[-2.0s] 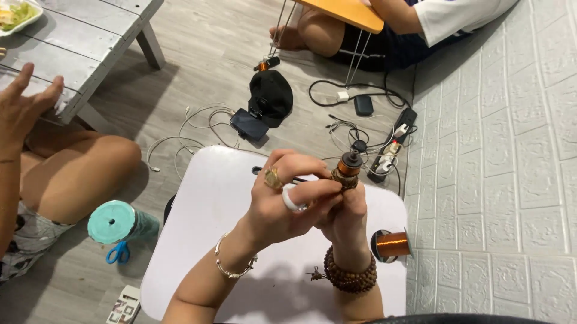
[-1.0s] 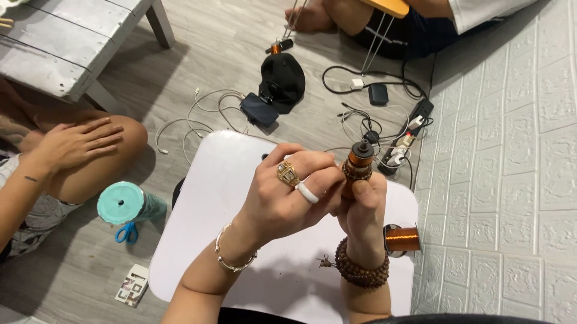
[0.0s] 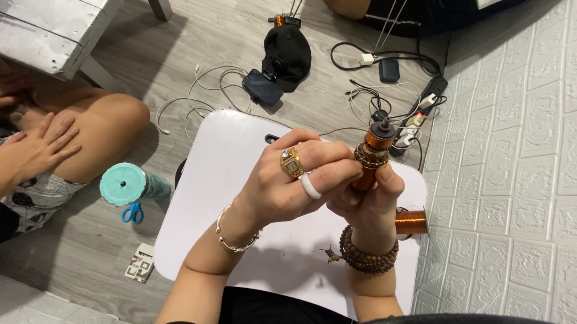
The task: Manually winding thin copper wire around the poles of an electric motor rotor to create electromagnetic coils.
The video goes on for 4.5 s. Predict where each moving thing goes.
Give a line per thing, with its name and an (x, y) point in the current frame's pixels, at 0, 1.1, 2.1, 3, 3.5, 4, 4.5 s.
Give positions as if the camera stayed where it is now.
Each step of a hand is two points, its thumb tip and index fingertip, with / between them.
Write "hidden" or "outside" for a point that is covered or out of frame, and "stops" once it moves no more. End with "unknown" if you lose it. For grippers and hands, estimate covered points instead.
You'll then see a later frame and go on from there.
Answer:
copper-wound motor rotor: (372, 153) (358, 157) (368, 150) (362, 157) (350, 167) (352, 162) (333, 167)
left hand: (356, 162)/(357, 170) (352, 171)/(341, 163) (350, 169)/(357, 162) (343, 175)/(356, 175) (333, 183)/(343, 184) (347, 174)/(340, 175) (317, 178)/(321, 123)
right hand: (398, 167)/(358, 200) (367, 171)/(340, 180) (383, 161)/(340, 172) (374, 164)/(345, 188) (360, 168)/(327, 186) (346, 181)/(329, 192) (350, 195)/(327, 190)

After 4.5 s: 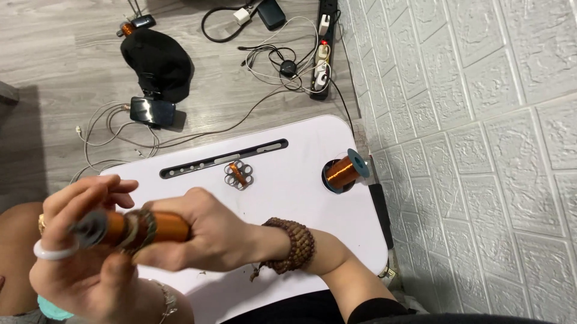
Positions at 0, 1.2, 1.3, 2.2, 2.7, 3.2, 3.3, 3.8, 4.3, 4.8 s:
copper-wound motor rotor: (135, 229) (137, 242) (142, 245) (165, 215) (162, 240) (146, 250) (154, 236) (149, 242) (154, 237) (148, 232)
left hand: (128, 249)/(100, 190) (133, 267)/(155, 217) (148, 265)/(157, 223) (132, 269)/(144, 245) (152, 277)/(163, 236) (143, 286)/(154, 244) (144, 271)/(152, 244) (116, 276)/(143, 241) (137, 263)/(106, 227) (120, 263)/(103, 279)
right hand: (146, 258)/(145, 253) (149, 253)/(121, 236) (153, 253)/(144, 245) (202, 185)/(187, 219) (187, 221)/(172, 249) (168, 257)/(173, 270) (168, 235)/(177, 252) (161, 257)/(172, 257) (177, 229)/(170, 241) (182, 228)/(176, 228)

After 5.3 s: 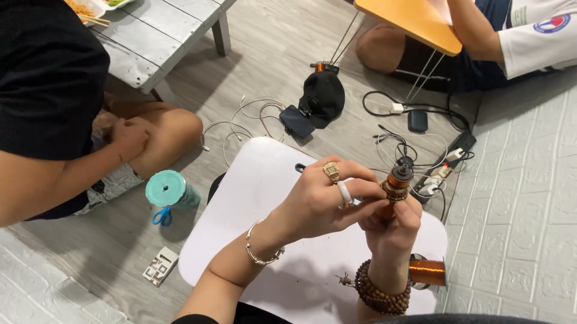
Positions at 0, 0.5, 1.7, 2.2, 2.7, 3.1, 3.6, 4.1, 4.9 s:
copper-wound motor rotor: (396, 188) (393, 180) (387, 167) (388, 168) (375, 172) (373, 168) (361, 164) (356, 164) (367, 162)
left hand: (382, 194)/(379, 194) (388, 185)/(391, 186) (371, 168)/(373, 167) (372, 172)/(376, 169) (362, 179)/(363, 172) (366, 179)/(364, 168) (341, 181)/(344, 163) (334, 179)/(340, 161) (358, 173)/(356, 163)
right hand: (401, 201)/(374, 200) (394, 190)/(373, 195) (389, 180)/(376, 178) (391, 180)/(377, 178) (384, 183)/(366, 179) (381, 178)/(363, 179) (384, 163)/(362, 169) (375, 162)/(361, 164) (375, 164)/(364, 166)

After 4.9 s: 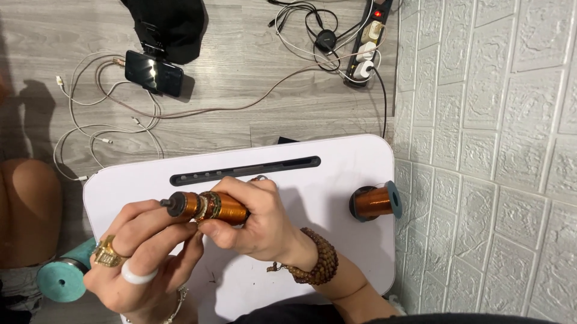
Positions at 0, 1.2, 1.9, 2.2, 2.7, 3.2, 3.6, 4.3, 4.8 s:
copper-wound motor rotor: (207, 206) (215, 202) (214, 202) (214, 202) (212, 201) (216, 203) (200, 215) (190, 219) (199, 219)
left hand: (209, 223)/(188, 229) (214, 217)/(194, 219) (221, 218)/(192, 221) (218, 218)/(194, 218) (209, 219)/(191, 216) (206, 226)/(185, 206) (187, 228)/(196, 191) (182, 230)/(196, 187) (181, 236)/(193, 190)
right hand: (204, 230)/(208, 212) (211, 220)/(215, 208) (208, 221)/(216, 210) (211, 222)/(214, 210) (211, 222)/(214, 208) (217, 223)/(215, 212) (216, 234)/(217, 223) (226, 245)/(204, 233) (230, 242)/(214, 229)

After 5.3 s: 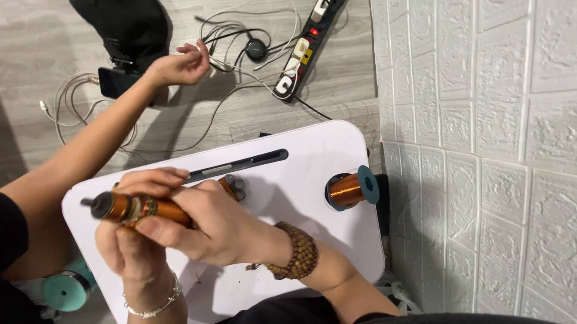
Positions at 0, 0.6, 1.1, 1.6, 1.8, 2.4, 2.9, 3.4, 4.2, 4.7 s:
copper-wound motor rotor: (142, 210) (134, 184) (150, 176) (151, 173) (151, 173) (149, 176) (154, 183) (195, 217) (202, 244) (190, 258)
black charging cable with round reel: (256, 50) (256, 50) (224, 77) (225, 72) (228, 74) (233, 70) (215, 72) stops
left hand: (126, 228)/(164, 192) (116, 194)/(145, 165) (136, 177)/(158, 159) (138, 174)/(162, 159) (140, 175)/(161, 159) (139, 178)/(161, 163) (138, 188)/(168, 169) (179, 227)/(202, 203) (186, 265)/(193, 233) (176, 278)/(166, 252)
right hand: (150, 228)/(174, 236) (354, 11)/(351, 17) (332, 13)/(329, 10) outside (320, 10)/(316, 6) outside outside (219, 222)/(209, 203) (219, 237)/(195, 225) (208, 254)/(184, 227)

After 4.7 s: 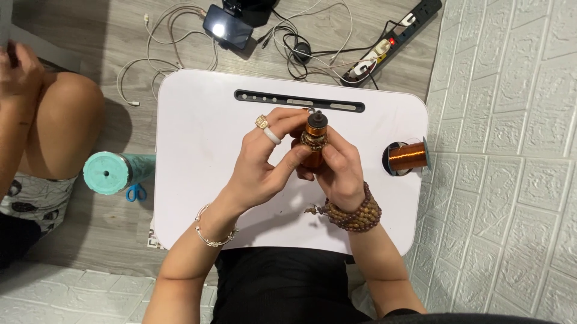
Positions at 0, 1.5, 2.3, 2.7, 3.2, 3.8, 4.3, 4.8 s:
copper-wound motor rotor: (314, 140) (308, 166) (305, 146) (311, 150) (316, 156) (310, 166) (312, 179) (316, 219)
left hand: (309, 145)/(315, 116) (308, 179)/(318, 148) (314, 168)/(328, 136) (320, 172)/(328, 138) (321, 171)/(331, 141) (314, 187)/(318, 151) (310, 202)/(315, 176) (302, 224)/(301, 218)
right hand: (328, 143)/(299, 125) (329, 162)/(291, 147) (327, 151)/(294, 134) (337, 149)/(301, 133) (338, 143)/(300, 137) (329, 157)/(299, 145) (321, 177)/(299, 166) (317, 218)/(303, 202)

